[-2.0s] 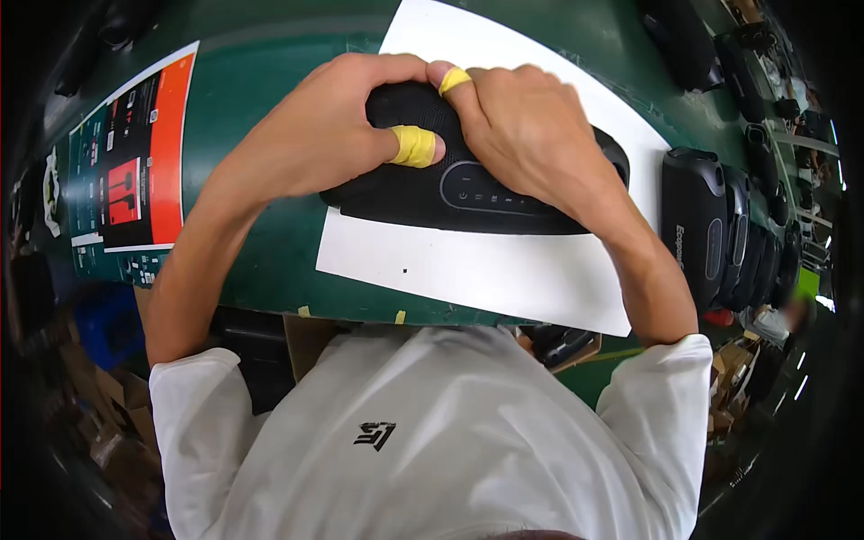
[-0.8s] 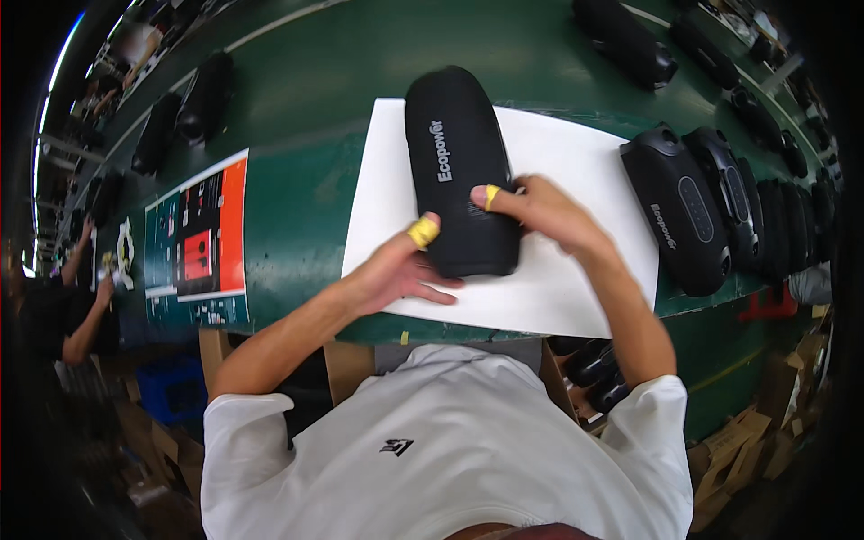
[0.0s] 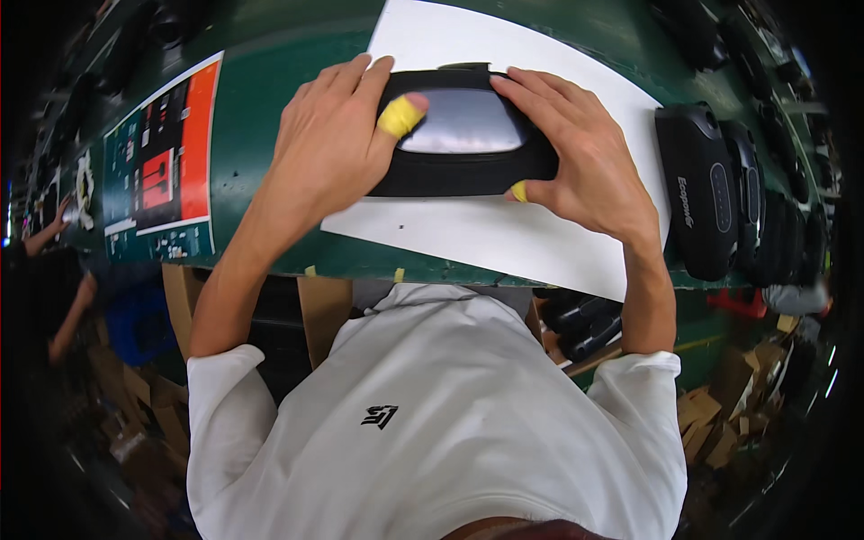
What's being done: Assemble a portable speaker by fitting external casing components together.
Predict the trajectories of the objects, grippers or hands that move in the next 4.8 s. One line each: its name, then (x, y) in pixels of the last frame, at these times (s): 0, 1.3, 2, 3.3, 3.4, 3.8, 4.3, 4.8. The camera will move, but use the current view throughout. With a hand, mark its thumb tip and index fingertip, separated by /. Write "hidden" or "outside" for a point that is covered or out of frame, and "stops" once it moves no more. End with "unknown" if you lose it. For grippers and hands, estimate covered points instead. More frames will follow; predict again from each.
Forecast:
black fabric-covered speaker: (456, 135) (469, 131) (451, 126) outside outside outside outside outside
left hand: (408, 95)/(382, 58) (414, 75)/(397, 83) (337, 141)/(333, 78) outside outside outside outside outside
right hand: (529, 177)/(504, 85) (427, 96)/(446, 68) (554, 156)/(593, 78) outside outside outside outside outside

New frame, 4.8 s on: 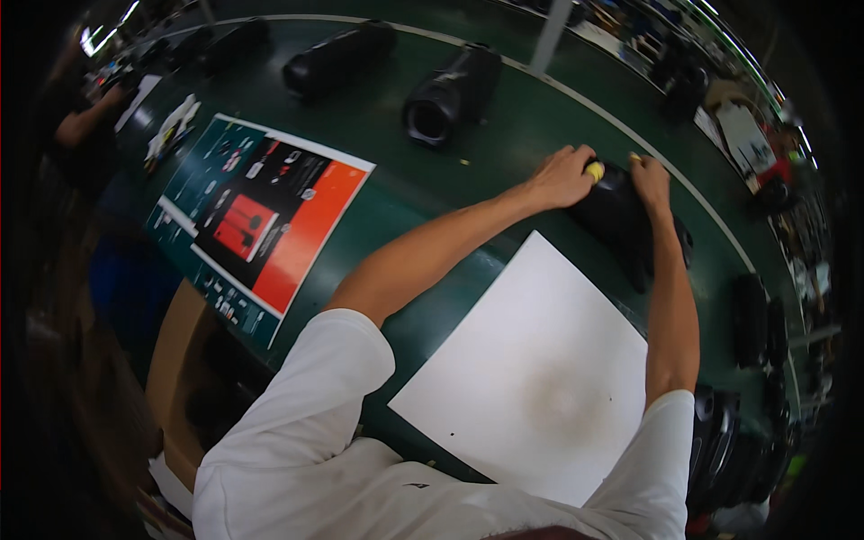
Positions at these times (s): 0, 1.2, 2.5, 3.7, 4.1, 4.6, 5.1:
black fabric-covered speaker: (624, 216) (691, 311) stops
black speaker body: (452, 92) (491, 155) (518, 378) (547, 330) (489, 394) stops
black fabric speaker cover: hidden hidden hidden (244, 384) (257, 414) (214, 440) (386, 520)
left hand: (593, 168)/(590, 154) (416, 67)/(414, 68) (403, 303)/(450, 277) (236, 393)/(237, 385) (236, 399)/(242, 400) (197, 416)/(195, 407) (358, 519)/(383, 504)
right hand: (635, 151)/(638, 160) (605, 189)/(588, 175) (606, 435)/(608, 402) (622, 395)/(626, 375) (394, 437)/(393, 427) (269, 458)/(231, 426) (410, 524)/(432, 505)

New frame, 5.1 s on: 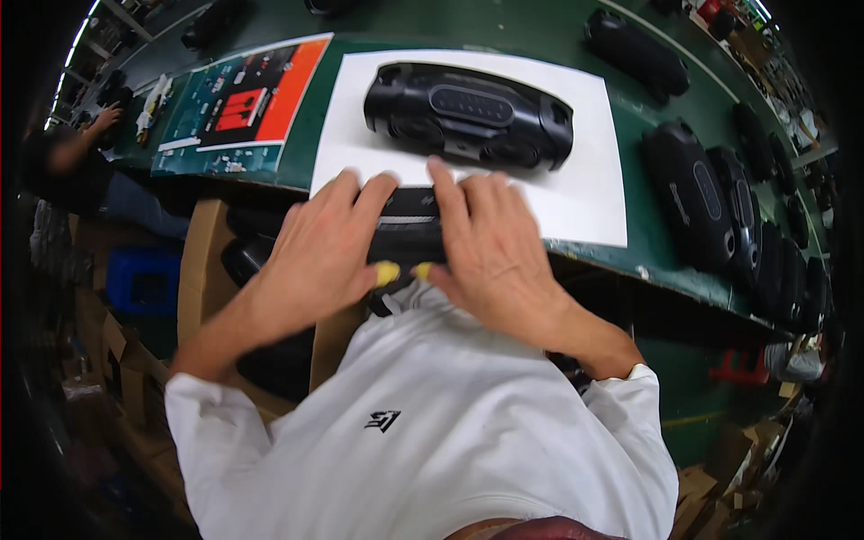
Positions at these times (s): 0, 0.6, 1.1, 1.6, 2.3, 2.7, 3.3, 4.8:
black speaker body: (468, 116) (468, 116) (468, 116) (472, 122) (473, 130) (459, 127) (473, 107) (437, 124)
black fabric speaker cover: (405, 236) (454, 197) (468, 114) (474, 108) (477, 116) (459, 114) (477, 96) (435, 126)
left hand: (378, 262)/(390, 188) (404, 228)/(425, 176) (407, 109)/(415, 67) (408, 119)/(430, 81) (476, 77)/(465, 80) (440, 50)/(440, 57) (424, 115)/(465, 55) (398, 72)/(396, 72)
right hand: (438, 262)/(438, 166) (474, 237)/(472, 162) (520, 160)/(549, 102) (516, 173)/(526, 116) (518, 171)/(529, 115) (510, 155)/(514, 85) (506, 109)/(514, 64) (479, 71)/(489, 77)

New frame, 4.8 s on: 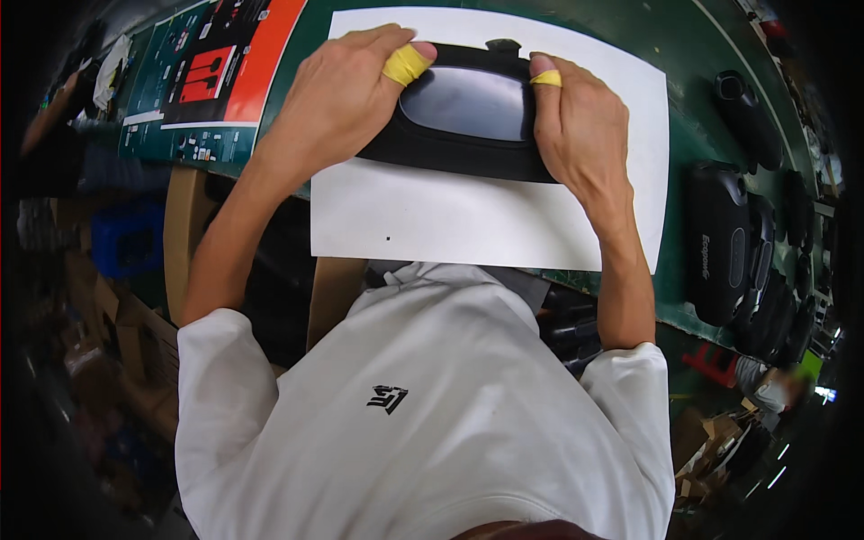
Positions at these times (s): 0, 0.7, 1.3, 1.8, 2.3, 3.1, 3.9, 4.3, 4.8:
black speaker body: (456, 112) (472, 94) (456, 94) (468, 87) (479, 84) (506, 75) (695, 35) (694, 41) (713, 62)
black fabric speaker cover: (456, 128) (471, 101) (454, 116) (468, 102) (474, 98) (507, 78) (699, 34) (694, 41) (713, 62)
left hand: (408, 47)/(403, 36) (386, 34)/(393, 25) (374, 39)/(380, 27) (360, 79)/(364, 27) (363, 119)/(359, 14) (381, 3)/(368, 37) outside (686, 3)/outside outside
right hand: (531, 63)/(538, 62) (410, 60)/(443, 40) (550, 91)/(577, 55) (582, 118)/(583, 57) (552, 151)/(606, 81) (599, 66)/(617, 60) (736, 60)/(740, 58) (734, 61)/(733, 71) outside

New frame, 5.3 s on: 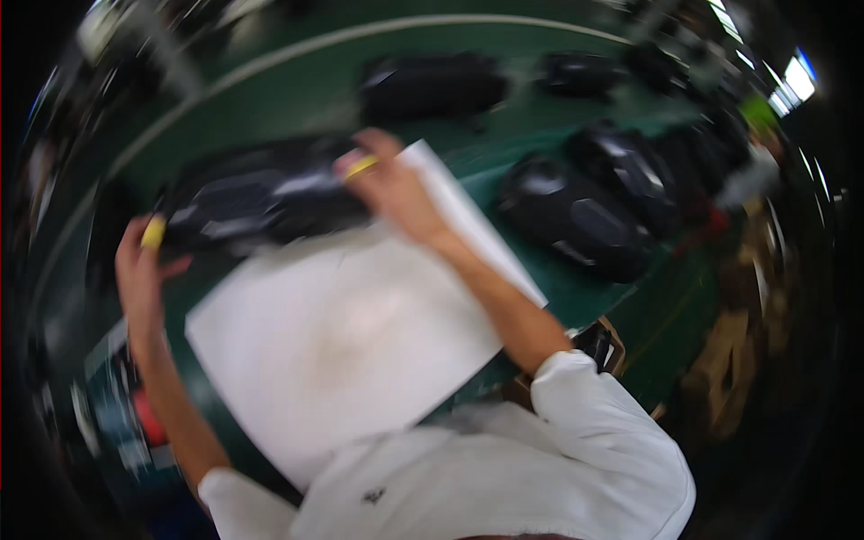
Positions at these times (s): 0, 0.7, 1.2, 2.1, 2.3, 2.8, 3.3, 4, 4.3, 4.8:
black speaker body: (263, 193) (324, 327) (350, 267) (315, 312) (315, 312) (315, 312) (331, 326) (333, 327) (326, 325) (332, 319)
black fabric speaker cover: hidden hidden (278, 488) (379, 451) (380, 428) (333, 400) (315, 338) (319, 332) (324, 323) (311, 334)
left hand: (154, 227)/(161, 215) (291, 382)/(251, 364) (303, 469)/(299, 472) (352, 482)/(350, 457) (360, 451)/(352, 409) (335, 448)/(302, 392) (305, 402)/(273, 343) (314, 291)/(303, 284) (313, 280)/(300, 284) (232, 288)/(241, 275)
right hand: (339, 169)/(364, 134) (460, 214)/(431, 205) (447, 213)/(427, 199) (399, 459)/(400, 427) (410, 439)/(396, 398) (396, 423)/(343, 352) (386, 356)/(360, 305) (379, 352)/(350, 300) (374, 334)/(347, 246) (367, 323)/(353, 251)

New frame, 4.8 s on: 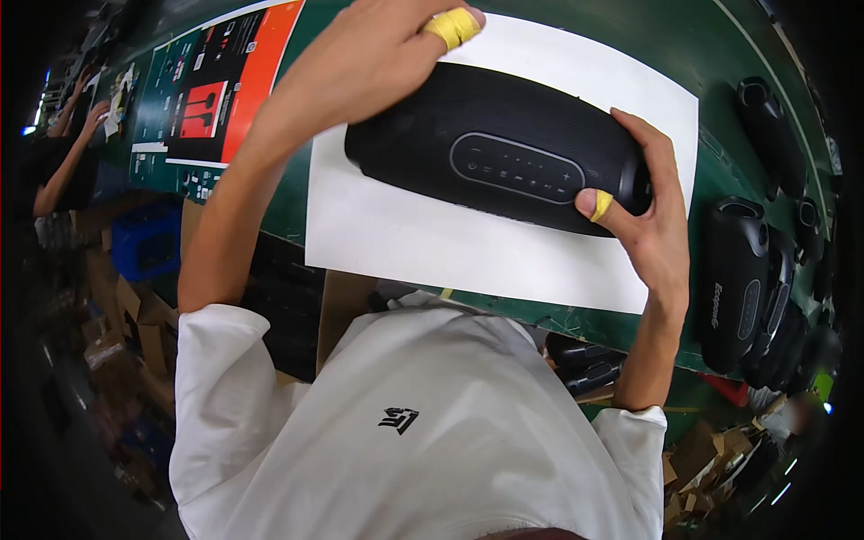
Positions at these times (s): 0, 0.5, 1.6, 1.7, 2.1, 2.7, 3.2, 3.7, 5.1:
black speaker body: (497, 148) (500, 105) (496, 115) (507, 107) (504, 101) (512, 108) (513, 97) (507, 92) (538, 66)
black fabric speaker cover: (497, 148) (519, 116) (490, 152) (504, 143) (507, 128) (518, 119) (509, 126) (517, 116) (553, 72)
left hand: (445, 23)/(455, 23) (435, 150)/(495, 33) (431, 76)/(418, 44) (473, 65)/(446, 30) (468, 28)/(448, 27) (458, 38)/(448, 34) (420, 39)/(417, 12) (550, 70)/(508, 40) (487, 27)/(453, 6)
right hand: (573, 196)/(614, 118) (589, 90)/(599, 62) (586, 198)/(584, 87) (579, 183)/(587, 81) (609, 50)/(611, 105) (491, 63)/(516, 54) (636, 119)/(665, 102) (610, 125)/(655, 96) (644, 88)/(681, 75)

